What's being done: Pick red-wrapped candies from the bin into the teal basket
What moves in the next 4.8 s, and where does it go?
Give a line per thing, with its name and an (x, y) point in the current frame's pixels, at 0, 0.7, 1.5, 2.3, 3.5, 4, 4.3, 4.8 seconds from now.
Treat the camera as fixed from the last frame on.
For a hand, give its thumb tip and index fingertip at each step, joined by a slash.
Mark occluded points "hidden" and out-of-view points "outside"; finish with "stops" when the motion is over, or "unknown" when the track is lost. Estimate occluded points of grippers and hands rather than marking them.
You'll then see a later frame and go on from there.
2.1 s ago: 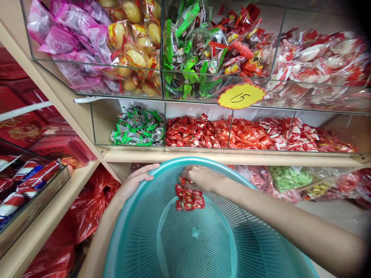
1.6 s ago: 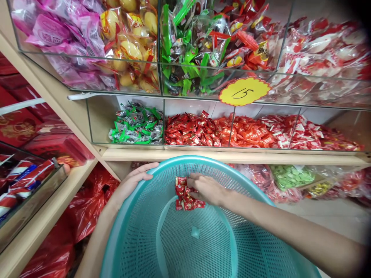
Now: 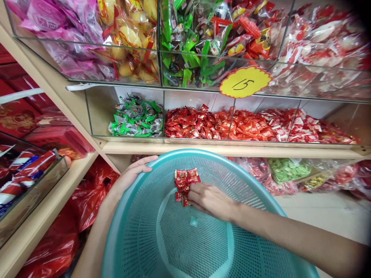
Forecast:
red-wrapped candy: hidden hidden hidden hidden (202, 196) (205, 200) (195, 186) (193, 183)
right hand: (191, 200)/(192, 202) (191, 208)/(193, 206) (204, 193)/(204, 190) (191, 197)/(186, 189) (204, 202)/(207, 195) (211, 210)/(210, 202) (199, 196)/(199, 188) (195, 159)/(196, 156)

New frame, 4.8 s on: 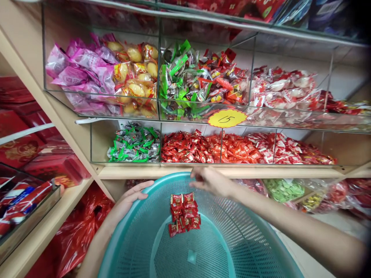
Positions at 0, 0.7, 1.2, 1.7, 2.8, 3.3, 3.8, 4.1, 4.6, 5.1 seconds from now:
red-wrapped candy: hidden hidden hidden hidden (207, 145) (203, 205) (196, 206) (193, 207) (191, 208) (188, 212)
right hand: (192, 184)/(193, 181) (205, 152)/(199, 152) (205, 149)/(204, 145) unknown

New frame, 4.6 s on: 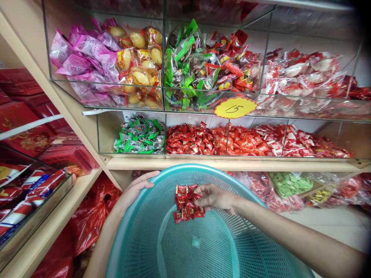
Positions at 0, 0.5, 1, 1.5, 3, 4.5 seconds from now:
red-wrapped candy: (195, 198) (192, 201) (194, 202) (194, 193) (191, 189) hidden
right hand: (193, 206)/(195, 199) (190, 207)/(190, 199) (204, 208)/(192, 203) (200, 199)/(194, 193) (188, 196)/(186, 185) (190, 212)/(187, 205)

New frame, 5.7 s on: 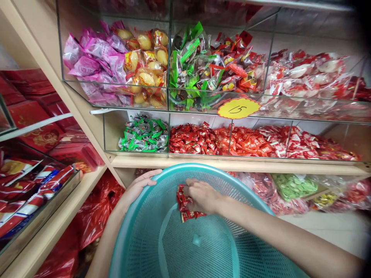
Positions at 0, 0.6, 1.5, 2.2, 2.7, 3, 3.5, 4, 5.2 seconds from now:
red-wrapped candy: hidden hidden hidden (208, 144) (206, 145) (209, 142) (202, 176) (193, 189) (184, 188)
right hand: (190, 207)/(188, 199) (191, 170)/(191, 168) (206, 149)/(210, 150) (202, 154)/(206, 150) (201, 154)/(206, 152) (204, 148)/(208, 146) (200, 183)/(201, 179) (200, 203)/(197, 199) (185, 201)/(182, 188)

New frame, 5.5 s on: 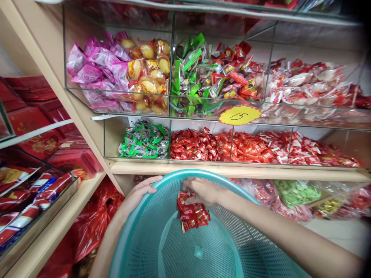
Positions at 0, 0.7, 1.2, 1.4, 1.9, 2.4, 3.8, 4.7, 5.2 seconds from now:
red-wrapped candy: hidden (205, 149) (212, 143) (220, 151) (200, 191) (196, 194) (195, 195) (197, 202) (197, 203)
right hand: (187, 205)/(184, 192) (197, 157)/(202, 156) (210, 145)/(214, 146) (222, 149)/(218, 151) (199, 192)/(197, 192) (202, 190)/(198, 194) (195, 192)/(196, 194) (197, 187)/(193, 187) unknown

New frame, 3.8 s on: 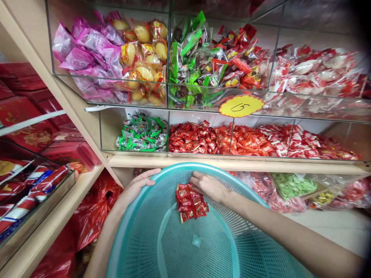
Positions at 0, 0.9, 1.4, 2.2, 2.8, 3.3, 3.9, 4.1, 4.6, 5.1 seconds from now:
red-wrapped candy: (193, 188) (195, 194) stops

